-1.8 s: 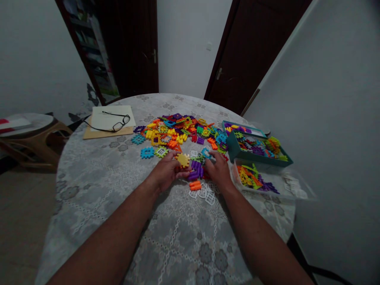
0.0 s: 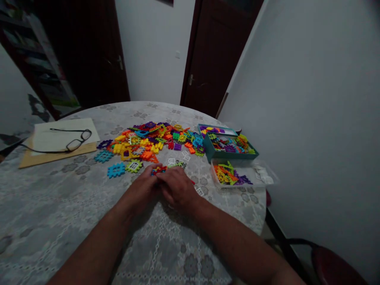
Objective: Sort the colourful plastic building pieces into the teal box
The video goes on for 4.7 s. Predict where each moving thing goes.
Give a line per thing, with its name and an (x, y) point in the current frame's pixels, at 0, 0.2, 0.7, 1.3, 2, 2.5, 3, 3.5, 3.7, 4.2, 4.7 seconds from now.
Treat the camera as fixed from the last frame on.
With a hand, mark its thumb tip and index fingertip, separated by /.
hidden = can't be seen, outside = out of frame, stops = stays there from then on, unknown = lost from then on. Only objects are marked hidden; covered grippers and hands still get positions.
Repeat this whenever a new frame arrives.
red square frame piece: (159, 169) (161, 170) (165, 171) (236, 136) hidden hidden hidden hidden hidden hidden hidden
purple ridged pieces: (175, 177) (175, 177) (175, 177) (175, 177) (175, 177) (175, 177) (174, 176) (177, 174) (169, 176) (160, 171) (170, 176)
left hand: (164, 179)/(163, 165) (164, 178)/(162, 162) (167, 182)/(165, 163) (153, 161)/(145, 157) (146, 163)/(142, 159) (145, 169)/(147, 166) (169, 192)/(169, 186) (170, 192)/(169, 191) (167, 179)/(164, 179) (161, 169)/(157, 166) (172, 182)/(170, 170)
right hand: (161, 187)/(154, 176) (168, 176)/(167, 165) (167, 176)/(166, 172) (238, 135)/(238, 137) (246, 149)/(249, 149) (190, 177)/(187, 174) (178, 185)/(176, 176) (179, 184)/(174, 178) (175, 187)/(173, 180) (173, 185)/(173, 175) (169, 182)/(169, 175)

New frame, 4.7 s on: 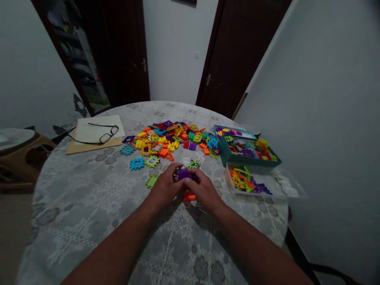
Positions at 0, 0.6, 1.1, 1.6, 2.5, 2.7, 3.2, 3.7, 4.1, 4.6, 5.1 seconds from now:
purple ridged pieces: (185, 174) (195, 174) (237, 123) (237, 132) hidden hidden hidden hidden hidden hidden hidden
yellow ridged piece: (170, 178) (170, 178) (170, 178) (170, 178) (168, 184) (173, 185) (186, 168) (205, 161) (208, 164) (221, 145) hidden
lime green square piece: (152, 181) (152, 181) (152, 181) (152, 181) (152, 181) (159, 182) (175, 182) (176, 184) (177, 187) (173, 174) (174, 172)
left hand: (187, 181)/(186, 168) (192, 184)/(190, 168) (171, 164)/(172, 163) (161, 160)/(162, 159) (153, 167)/(157, 162) (161, 173)/(160, 168) (174, 188)/(177, 178) (180, 190)/(182, 180) (176, 193)/(185, 178) (171, 180)/(178, 167) (172, 179)/(178, 165)
right hand: (185, 180)/(184, 173) (191, 177)/(190, 174) (231, 119)/(233, 120) (239, 115)/(240, 116) (170, 187)/(166, 183) (175, 189)/(172, 185) (186, 168)/(182, 167) (201, 157)/(202, 155) (204, 161)/(200, 156) (215, 150)/(214, 144) unknown

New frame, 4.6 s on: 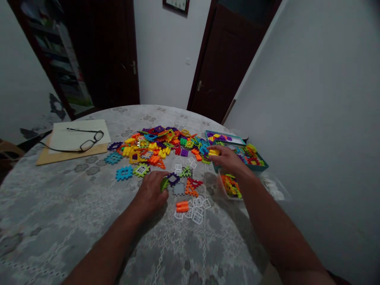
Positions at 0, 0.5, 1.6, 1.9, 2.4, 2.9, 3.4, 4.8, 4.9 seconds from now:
lime green square piece: (165, 184) (166, 183) (159, 179) (161, 181) hidden hidden hidden hidden hidden
grey square piece: (179, 189) (179, 189) (178, 190) (176, 194) (166, 184) (159, 182) hidden (162, 186) (163, 186)
dark purple square frame piece: (173, 179) (173, 179) (173, 179) (173, 179) (173, 179) (176, 183) (169, 184) (161, 187) (162, 187)
lime green triangle piece: (186, 172) (186, 172) (186, 172) (186, 172) (186, 172) (186, 172) (186, 172) (223, 172) (231, 176)
left hand: (163, 190)/(170, 175) (164, 189)/(169, 173) (162, 184)/(161, 166) (163, 183)/(162, 169) (166, 187)/(167, 171) (160, 184)/(161, 170) (170, 183)/(172, 173) (161, 184)/(164, 172) (162, 185)/(164, 172)

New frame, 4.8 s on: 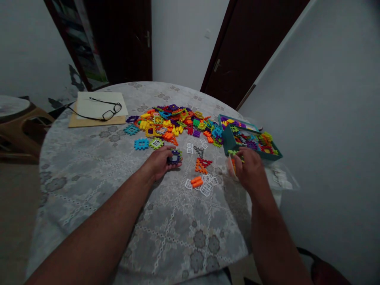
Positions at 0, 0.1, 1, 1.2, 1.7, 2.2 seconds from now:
lime green triangle piece: (234, 154) (241, 158) hidden hidden hidden hidden
orange triangle piece: (201, 167) (201, 167) (202, 165) (222, 160) hidden hidden
right hand: (236, 157)/(234, 157) (245, 162)/(245, 161) (205, 170)/(202, 170) (224, 168)/(222, 167) (231, 174)/(227, 168) (198, 179)/(192, 173)

